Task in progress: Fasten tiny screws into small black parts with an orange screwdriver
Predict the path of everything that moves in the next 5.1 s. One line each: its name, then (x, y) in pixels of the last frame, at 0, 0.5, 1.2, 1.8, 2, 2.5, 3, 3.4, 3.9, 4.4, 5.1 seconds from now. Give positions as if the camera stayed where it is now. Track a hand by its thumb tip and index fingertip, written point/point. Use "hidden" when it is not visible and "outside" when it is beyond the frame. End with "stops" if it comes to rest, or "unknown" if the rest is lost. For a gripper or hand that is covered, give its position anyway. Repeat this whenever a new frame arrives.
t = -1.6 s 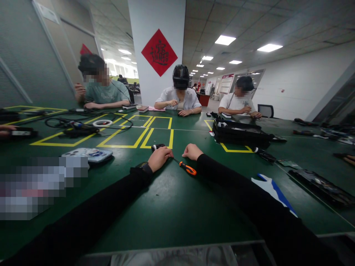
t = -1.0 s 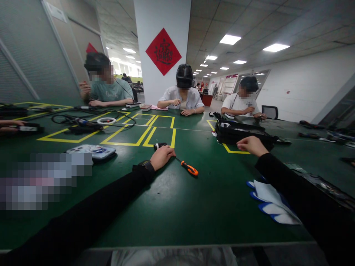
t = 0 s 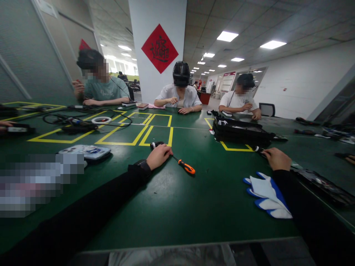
orange and black screwdriver: (186, 166) (186, 166) (186, 166) (186, 166) (186, 166) (186, 166) (186, 166) (184, 162) (184, 156) (187, 155) (188, 155)
small black part with white label: (158, 144) (158, 144) (158, 144) (158, 144) (158, 144) (157, 144) (161, 143) (166, 145) (163, 145) (166, 146) (167, 149)
left hand: (170, 153)/(172, 155) (170, 153)/(172, 155) (170, 153)/(172, 155) (169, 153)/(172, 155) (170, 152)/(174, 149) (159, 146)/(156, 139) (163, 147)/(162, 142) (172, 149)/(169, 143) (172, 148)/(167, 145) (173, 149)/(172, 143) (174, 152)/(175, 143)
right hand: (264, 152)/(265, 152) (263, 156)/(264, 152) (263, 155)/(265, 151) (264, 156)/(266, 149) (263, 156)/(267, 148) (265, 154)/(271, 147) (193, 156)/(197, 151) (185, 165)/(190, 165) (186, 161)/(183, 156) (188, 159)/(186, 156) (190, 158)/(187, 156)

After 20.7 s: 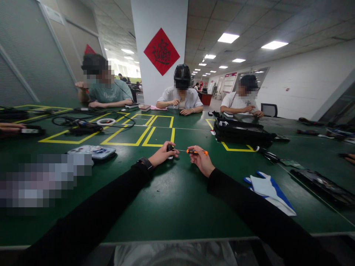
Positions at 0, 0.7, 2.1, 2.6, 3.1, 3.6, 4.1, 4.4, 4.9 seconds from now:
right hand: (195, 149)/(191, 149) (190, 155)/(188, 158) (188, 157)/(188, 155) stops

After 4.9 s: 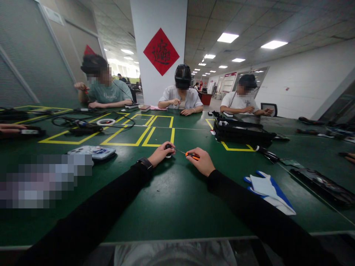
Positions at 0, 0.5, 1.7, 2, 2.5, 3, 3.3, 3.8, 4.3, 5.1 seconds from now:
left hand: (174, 149)/(175, 147) (172, 148)/(173, 147) (170, 149)/(171, 149) (170, 149)/(171, 148) (174, 151)/(173, 147) (177, 153)/(176, 149) (178, 156)/(178, 150) (177, 150)/(180, 147) stops

